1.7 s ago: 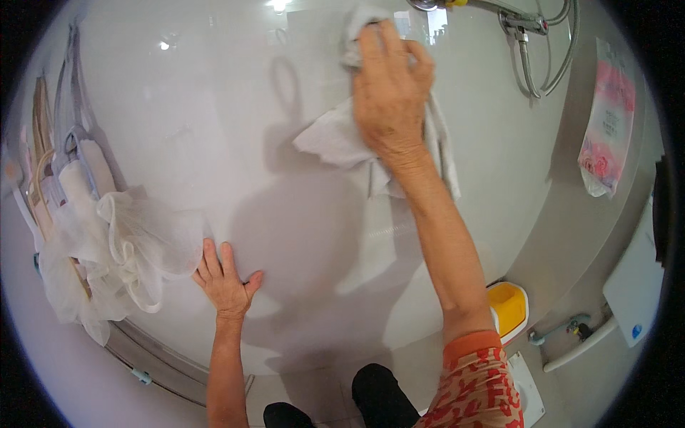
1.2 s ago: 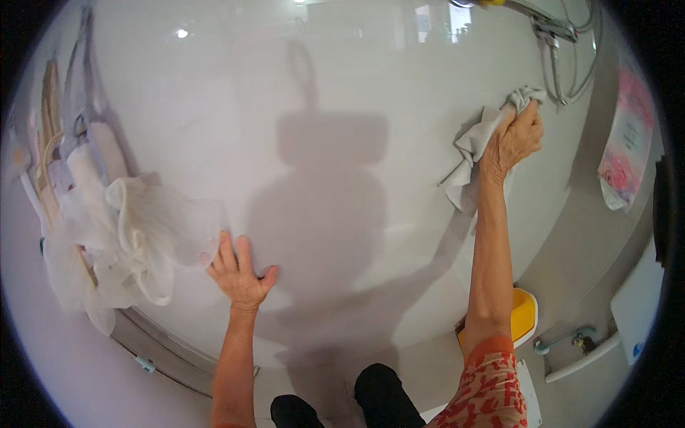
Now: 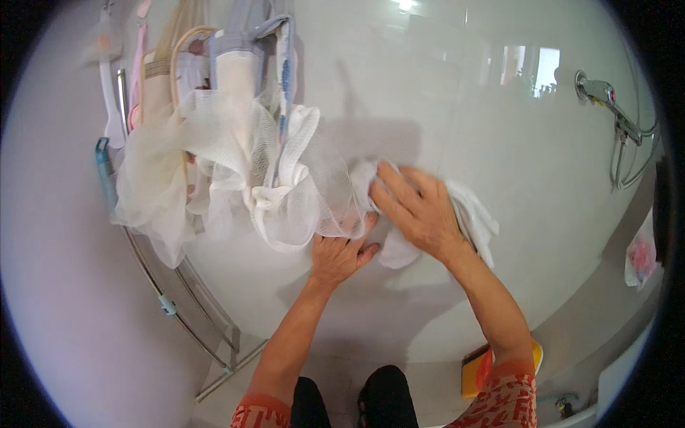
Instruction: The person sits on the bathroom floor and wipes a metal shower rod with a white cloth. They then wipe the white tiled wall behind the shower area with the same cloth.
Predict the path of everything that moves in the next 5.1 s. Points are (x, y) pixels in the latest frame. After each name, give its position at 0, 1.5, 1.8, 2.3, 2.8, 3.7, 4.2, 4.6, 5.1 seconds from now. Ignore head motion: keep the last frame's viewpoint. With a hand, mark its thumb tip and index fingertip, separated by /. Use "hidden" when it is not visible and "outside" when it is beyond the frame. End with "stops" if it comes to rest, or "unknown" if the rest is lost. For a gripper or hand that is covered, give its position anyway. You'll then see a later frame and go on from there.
white cleaning cloth: (423, 212) (378, 245) (378, 132) (331, 160) (332, 270) (410, 164) (318, 270) (332, 266) (425, 208)
bunch of white mesh bath scrubbers with straps: (230, 160) (165, 101) (159, 120) (161, 119) (161, 112) (161, 109) (167, 122) (151, 171) (143, 173)
left hand: (372, 245)/(371, 219) (226, 126)/(240, 68) (226, 136)/(227, 88) (224, 129)/(230, 78) (230, 128)/(235, 75) (207, 143)/(243, 97) (217, 138)/(248, 92) (190, 188)/(194, 144) (192, 196)/(185, 160)
right hand: (399, 206)/(378, 190) (333, 257)/(307, 253) (376, 111)/(339, 82) (299, 147)/(277, 116) (288, 272)/(274, 267) (388, 152)/(376, 118) (279, 270)/(259, 261) (298, 262)/(277, 253) (421, 207)/(420, 186)

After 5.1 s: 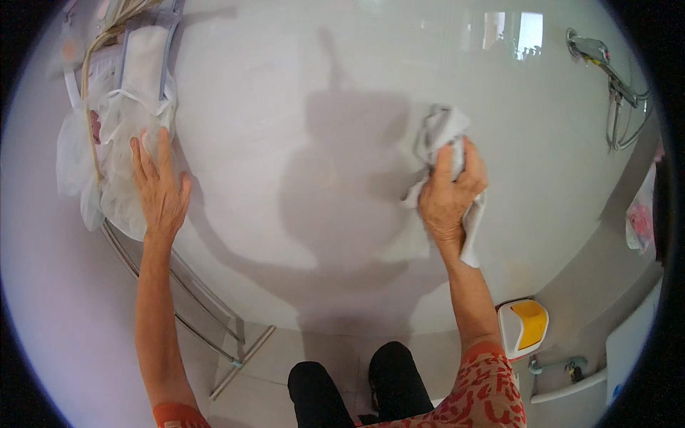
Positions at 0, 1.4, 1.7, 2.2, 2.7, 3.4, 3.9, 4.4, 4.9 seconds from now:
white cleaning cloth: (446, 166) (543, 104) (564, 136) (510, 125) (567, 172) (446, 192) (500, 164) (583, 168) (543, 188)
bunch of white mesh bath scrubbers with straps: (118, 150) (130, 134) (129, 133) (153, 134) (226, 145) stops
left hand: (177, 174)/(167, 131) (237, 181)/(178, 123) (233, 178)/(186, 124) (235, 170)/(230, 127) (268, 195)/(246, 149) (220, 303)/(209, 289) (375, 253)/(380, 232) (456, 202)/(465, 172) (455, 203)/(468, 174)
right hand: (440, 165)/(441, 141) (541, 101)/(556, 70) (562, 122)/(583, 110) (488, 122)/(493, 95) (575, 166)/(590, 154) (422, 200)/(421, 180) (488, 166)/(494, 148) (581, 165)/(597, 151) (525, 181)/(537, 164)

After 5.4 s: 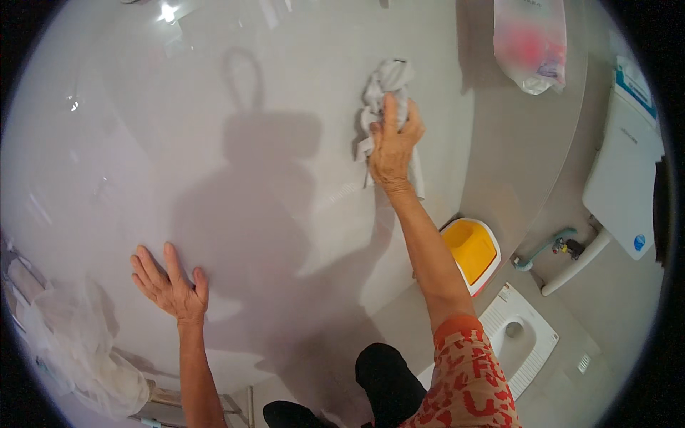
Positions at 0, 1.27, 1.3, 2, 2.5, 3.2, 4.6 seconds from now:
white cleaning cloth: (385, 112) (340, 95) (353, 88) (447, 92) (322, 110) (308, 77) (377, 180)
left hand: (194, 265)/(166, 242) (194, 265)/(167, 242) (194, 265)/(166, 242) (195, 267)/(165, 244) (196, 265)/(170, 241) (203, 264)/(180, 241) (192, 269)/(165, 247)
right hand: (373, 127)/(385, 98) (335, 110)/(320, 82) (346, 101)/(333, 71) (448, 86)/(464, 67) (295, 127)/(285, 96) (266, 80)/(298, 28) (345, 188)/(370, 164)

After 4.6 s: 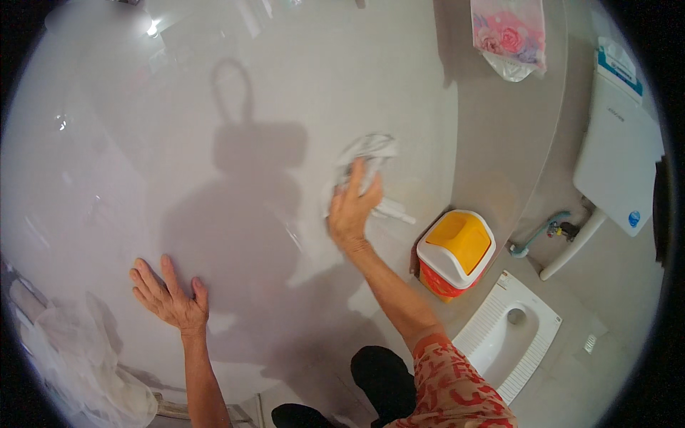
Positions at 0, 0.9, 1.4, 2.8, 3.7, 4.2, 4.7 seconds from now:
white cleaning cloth: (366, 177) (417, 105) (439, 128) (432, 172) (248, 221) (338, 135) (400, 222)
right hand: (336, 188)/(358, 161) (402, 107)/(423, 83) (424, 129)/(441, 111) (435, 159)/(449, 158) (231, 242)/(219, 227) (325, 161)/(324, 130) (397, 231)/(409, 204)

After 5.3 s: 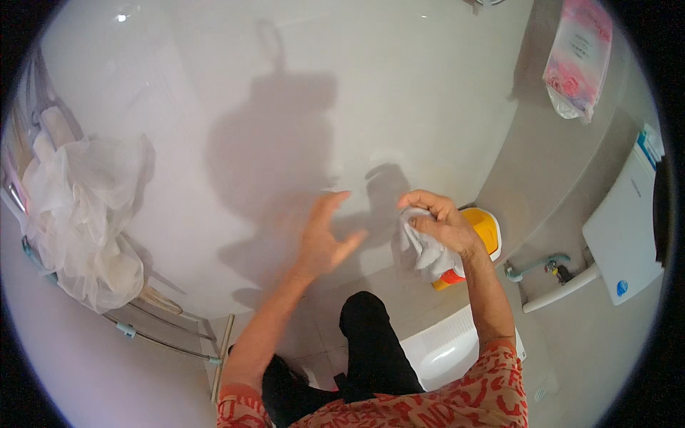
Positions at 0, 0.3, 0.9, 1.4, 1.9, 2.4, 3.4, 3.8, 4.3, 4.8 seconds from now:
white cleaning cloth: (430, 246) (406, 229) (345, 275) (325, 264) (309, 264) (329, 260) (377, 183) (351, 97) (257, 190) (244, 108)
left hand: (359, 227)/(351, 205) (363, 246)/(368, 237) (339, 248)/(347, 224) (313, 248)/(315, 233) (313, 258)/(306, 238) (295, 264)/(284, 239) (247, 219)/(203, 196) (200, 199)/(159, 182) (207, 200)/(162, 182) (193, 211)/(156, 184)
right hand: (412, 225)/(398, 208) (410, 205)/(393, 192) (373, 207)/(372, 203) (341, 229)/(341, 234) (330, 237)/(329, 241) (371, 197)/(368, 210) (388, 157)/(389, 145) (337, 89)/(348, 65) (247, 194)/(226, 179) (239, 108)/(231, 91)

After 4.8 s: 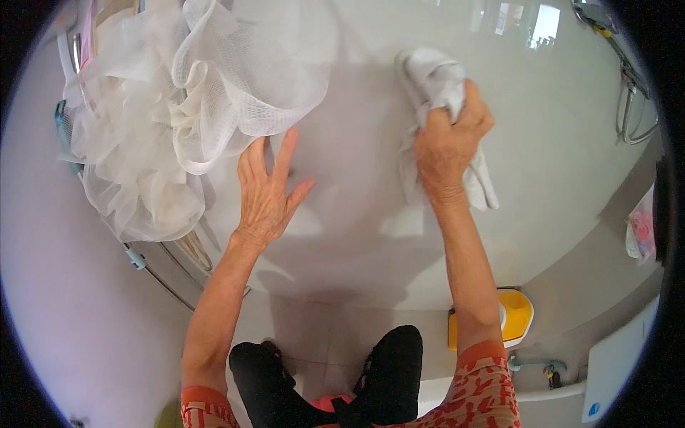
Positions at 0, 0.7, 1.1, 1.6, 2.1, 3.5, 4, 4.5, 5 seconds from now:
white cleaning cloth: (441, 118) (349, 234) (464, 128) (327, 157) (319, 246) (304, 264) (296, 168) (273, 242) (297, 263)
left hand: (312, 184)/(291, 131) (264, 153)/(229, 119) (241, 133)/(229, 115) (199, 109)/(187, 105) (205, 107)/(191, 88) (233, 298)/(238, 296) (253, 297)/(257, 296) (234, 300)/(239, 299) (231, 299)/(238, 298)
right hand: (433, 113)/(440, 94) (323, 237)/(312, 221) (463, 134)/(465, 108) (303, 164)/(311, 152) (288, 248)/(284, 242) (278, 266)/(269, 258) (280, 160)/(282, 142) (245, 240)/(242, 228) (272, 269)/(264, 259)

